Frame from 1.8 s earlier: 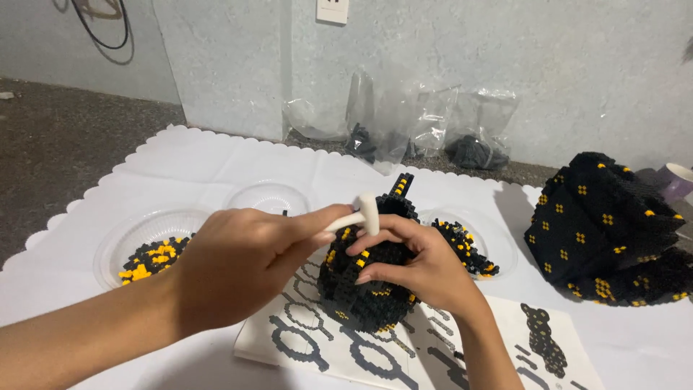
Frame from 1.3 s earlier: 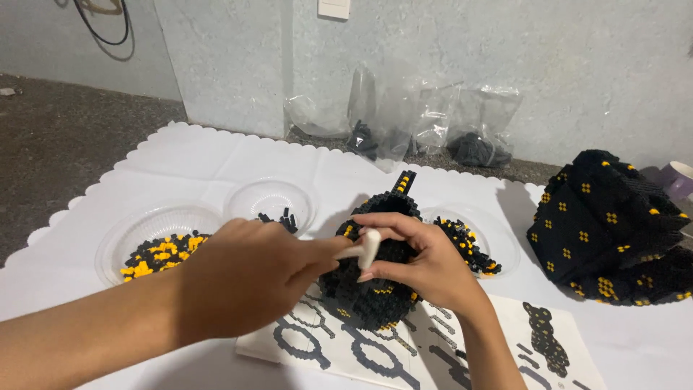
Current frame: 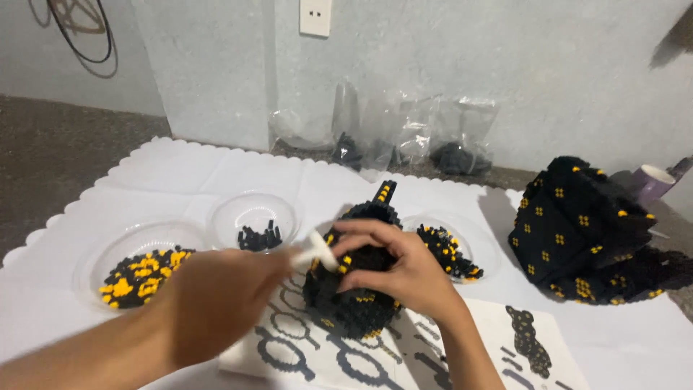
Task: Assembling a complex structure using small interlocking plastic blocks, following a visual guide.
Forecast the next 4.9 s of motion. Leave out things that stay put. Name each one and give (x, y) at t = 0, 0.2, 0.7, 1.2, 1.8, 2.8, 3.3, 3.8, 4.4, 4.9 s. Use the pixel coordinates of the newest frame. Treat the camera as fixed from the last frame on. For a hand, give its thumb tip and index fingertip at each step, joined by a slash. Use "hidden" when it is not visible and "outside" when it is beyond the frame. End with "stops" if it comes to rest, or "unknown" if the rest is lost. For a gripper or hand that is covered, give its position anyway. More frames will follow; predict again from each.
small white plastic mallet: (304, 257) hidden hidden hidden (212, 331) stops
hollow black and yellow block model with two ears: (356, 276) (356, 276) (350, 267) (353, 274) (277, 261) (314, 289) (318, 287) (316, 289) (319, 287) (351, 282)
left hand: (282, 270)/(302, 248) (231, 314)/(242, 275) (336, 279)/(327, 223) (309, 252)/(317, 228) (202, 211)/(220, 202) (273, 235)/(272, 226) (276, 234)/(281, 225) (275, 237)/(284, 226) (266, 232)/(282, 222) (302, 243)/(311, 226)
right hand: (340, 287)/(333, 225) (333, 278)/(334, 219) (377, 249)/(398, 205) (440, 241)/(441, 233) (423, 238)/(379, 235) (451, 227)/(418, 221) (417, 232)/(407, 232) (447, 233)/(436, 215) (442, 231)/(395, 225) (423, 245)/(421, 232)

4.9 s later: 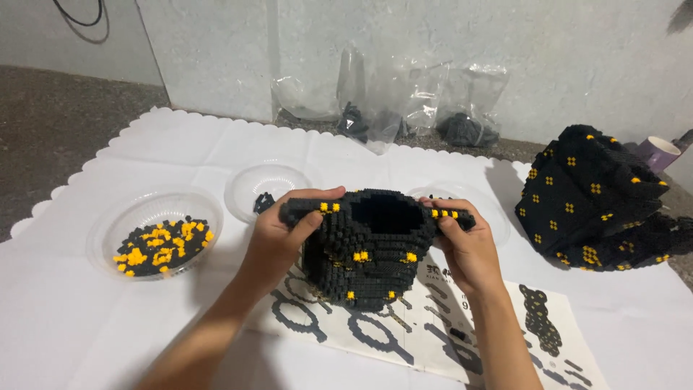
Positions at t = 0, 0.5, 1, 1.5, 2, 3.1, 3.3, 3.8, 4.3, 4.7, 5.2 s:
hollow black and yellow block model with two ears: (368, 249) (393, 222) (397, 218) (392, 224) (390, 233) (382, 251) (377, 254) (366, 249) (365, 249) (374, 248) (372, 247)
tiny yellow block: hidden hidden hidden hidden hidden hidden hidden hidden (279, 171) (327, 180) (324, 195)
left hand: (321, 208)/(329, 193) (299, 196)/(308, 194) (320, 212)/(325, 215) (323, 218)/(328, 220) (315, 211)/(318, 205) (161, 240)/(190, 232) (177, 224)/(189, 212) (189, 221)/(195, 220) (282, 175)/(279, 168) (322, 184)/(330, 182) (325, 194)/(333, 189)
right hand: (439, 214)/(436, 202) (477, 198)/(472, 191) (482, 197)/(478, 190) (469, 197)/(466, 192) (467, 197)/(462, 192) (459, 211)/(453, 203) (450, 210)/(445, 200) (343, 209)/(335, 184) (340, 210)/(328, 187) (343, 209)/(329, 185) (345, 211)/(331, 179)

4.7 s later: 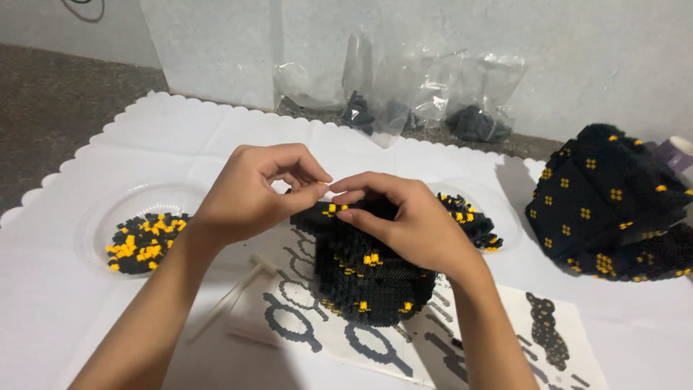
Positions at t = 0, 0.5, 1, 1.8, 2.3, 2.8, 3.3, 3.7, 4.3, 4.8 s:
tiny yellow block: (326, 183) (322, 201) (324, 204) (321, 205) (321, 206) (324, 206) (320, 204) stops
left hand: (320, 188)/(329, 185) (323, 200)/(332, 195) (322, 210)/(323, 200) (320, 208)/(319, 209) (321, 215)/(315, 207) (320, 213)/(319, 206) (318, 211)/(316, 206) (316, 209)/(314, 207) (314, 208)/(312, 210) (298, 225)/(293, 189)
right hand: (343, 216)/(328, 188) (345, 218)/(330, 181) (347, 216)/(333, 183) (346, 218)/(331, 185) (345, 213)/(324, 176) stops

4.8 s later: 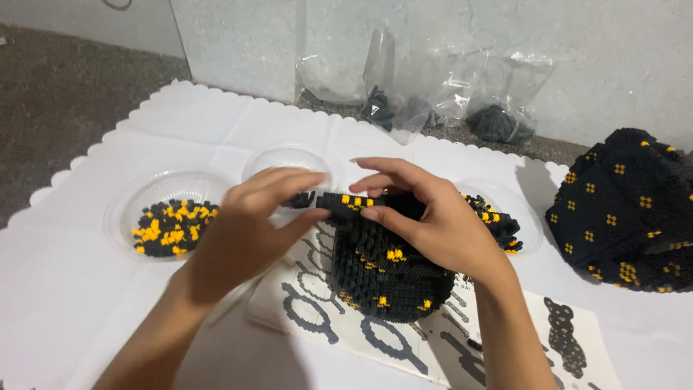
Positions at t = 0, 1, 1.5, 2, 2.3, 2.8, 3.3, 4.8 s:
small white plastic mallet: (244, 289) (331, 215) (348, 150) (342, 187) (371, 170) (341, 194) (358, 166) (381, 185)
hollow black and yellow block model with two ears: (394, 257) (403, 262) stops
left hand: (326, 216)/(323, 180) (282, 225)/(332, 204) (279, 182)/(339, 135) (269, 211)/(343, 177) (324, 187)/(366, 153) (271, 211)/(339, 183) (303, 191)/(354, 149) (316, 208)/(380, 170)
right hand: (368, 212)/(356, 165) (367, 244)/(364, 150) (365, 246)/(364, 161) (365, 247)/(360, 156) (365, 245)/(358, 187) (364, 246)/(362, 157) (367, 248)/(367, 170) (367, 246)/(364, 161)

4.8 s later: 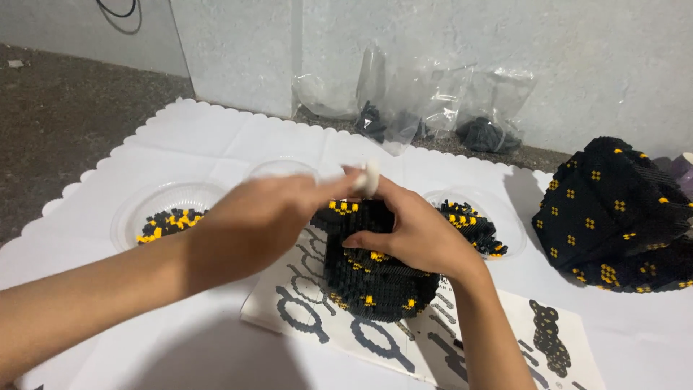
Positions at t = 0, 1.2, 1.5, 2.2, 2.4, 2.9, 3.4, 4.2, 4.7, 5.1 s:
small white plastic mallet: (353, 187) (324, 186) (320, 194) (331, 197) (323, 192) (308, 210) (276, 240) (226, 288) stops
hollow black and yellow block model with two ears: (382, 258) (389, 259) (387, 259) (382, 260) (383, 260) (386, 260) (387, 259) (397, 221) stops
tiny yellow block: (332, 205) (337, 203) (335, 205) (331, 206) (331, 205) (335, 206) (334, 207) (351, 170) stops
left hand: (301, 210)/(357, 176) (271, 197)/(325, 173) (275, 212)/(329, 187) (280, 218)/(327, 195) (280, 209)/(328, 183) (273, 231)/(308, 199) (302, 272)/(293, 237) (336, 213)/(334, 196) (337, 341)/(346, 261) (346, 339)/(333, 250)
right hand: (346, 244)/(344, 168) (348, 244)/(343, 176) (348, 246)/(345, 176) (345, 246)/(343, 170) (345, 246)/(341, 175) (344, 246)/(340, 170) (417, 203)/(413, 196) (438, 188)/(435, 173) stops

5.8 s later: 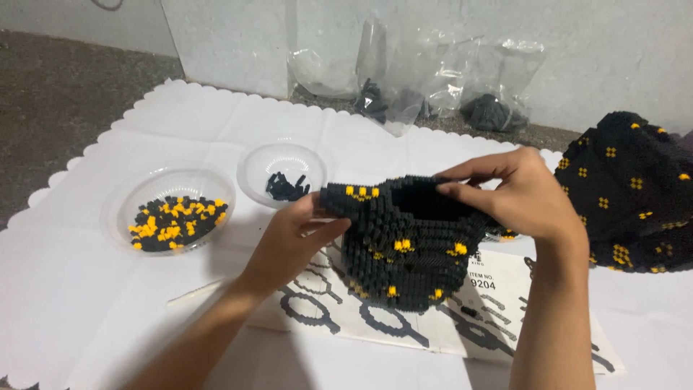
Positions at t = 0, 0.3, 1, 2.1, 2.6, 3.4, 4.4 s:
hollow black and yellow block model with two ears: (409, 243) (402, 243) (405, 243) (394, 244) stops
left hand: (346, 225)/(352, 207) (345, 220)/(350, 211) (312, 220)/(292, 220) (342, 176)/(348, 190) (327, 176)/(330, 190) stops
right hand: (445, 189)/(439, 181) (438, 193)/(432, 188) (419, 180)/(409, 167) (359, 210)/(343, 183) stops

